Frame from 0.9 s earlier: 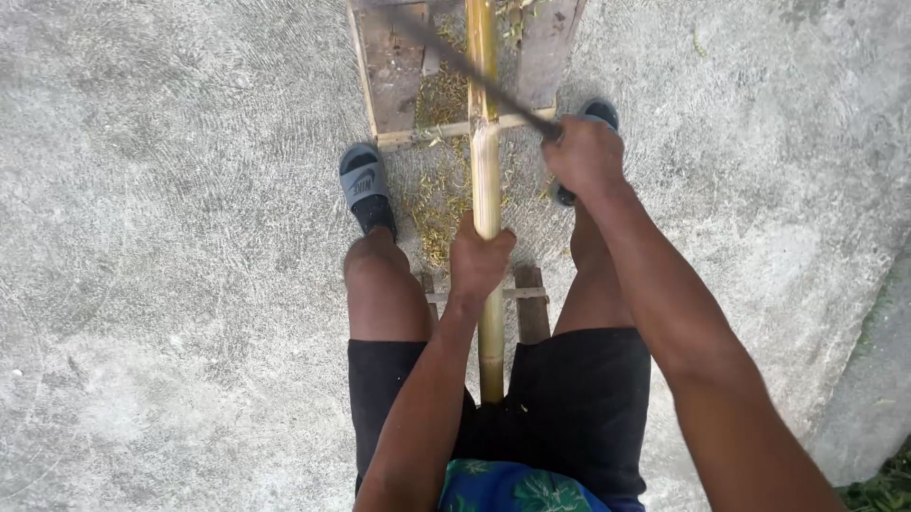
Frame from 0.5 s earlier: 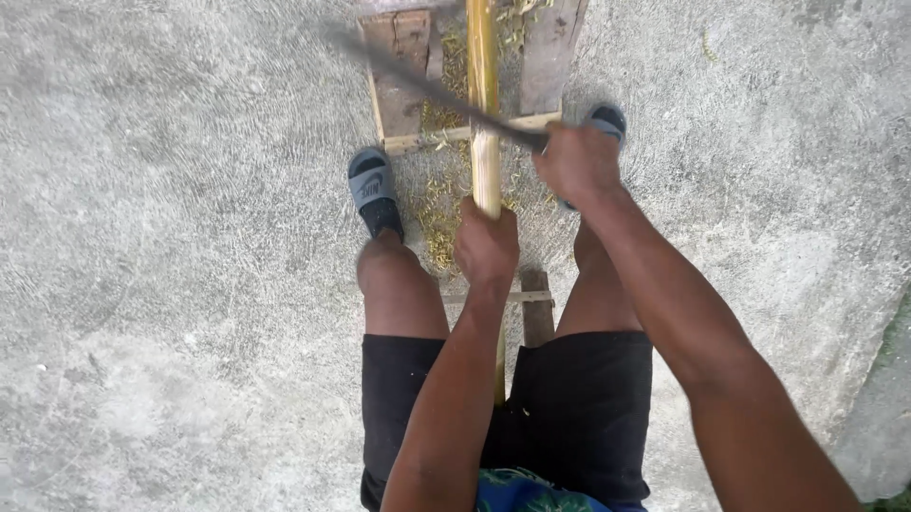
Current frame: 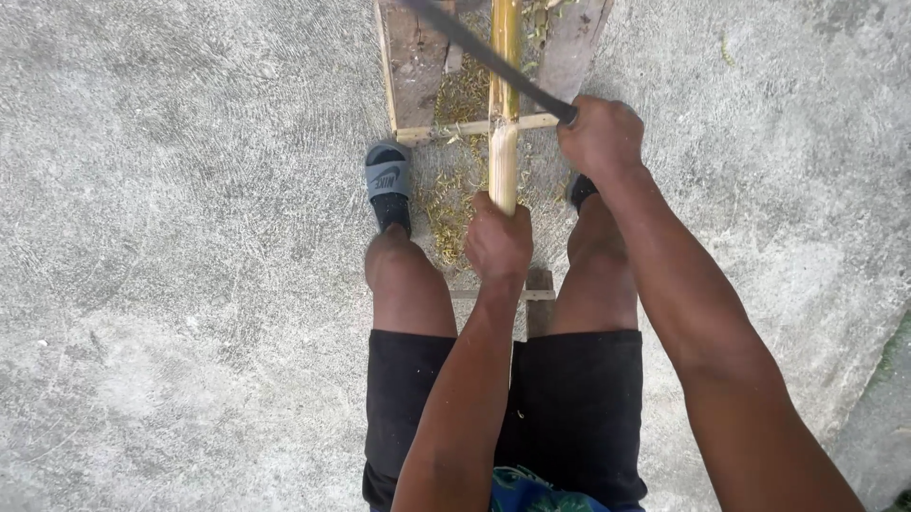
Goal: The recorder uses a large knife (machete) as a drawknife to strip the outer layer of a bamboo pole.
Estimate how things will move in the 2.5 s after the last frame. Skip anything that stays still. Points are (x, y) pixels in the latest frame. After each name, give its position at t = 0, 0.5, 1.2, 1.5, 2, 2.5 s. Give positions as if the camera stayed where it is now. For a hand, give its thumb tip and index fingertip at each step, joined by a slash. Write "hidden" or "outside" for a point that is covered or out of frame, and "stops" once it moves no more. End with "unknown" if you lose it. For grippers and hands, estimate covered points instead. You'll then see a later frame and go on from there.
long dark machete: (487, 55) (448, 203) (485, 74) (501, 67) (455, 150) (442, 178)
right hand: (558, 137)/(565, 133) (555, 174)/(562, 163) (565, 150)/(572, 144) (565, 147)/(575, 141) (557, 161)/(560, 155) (548, 172)/(553, 169)

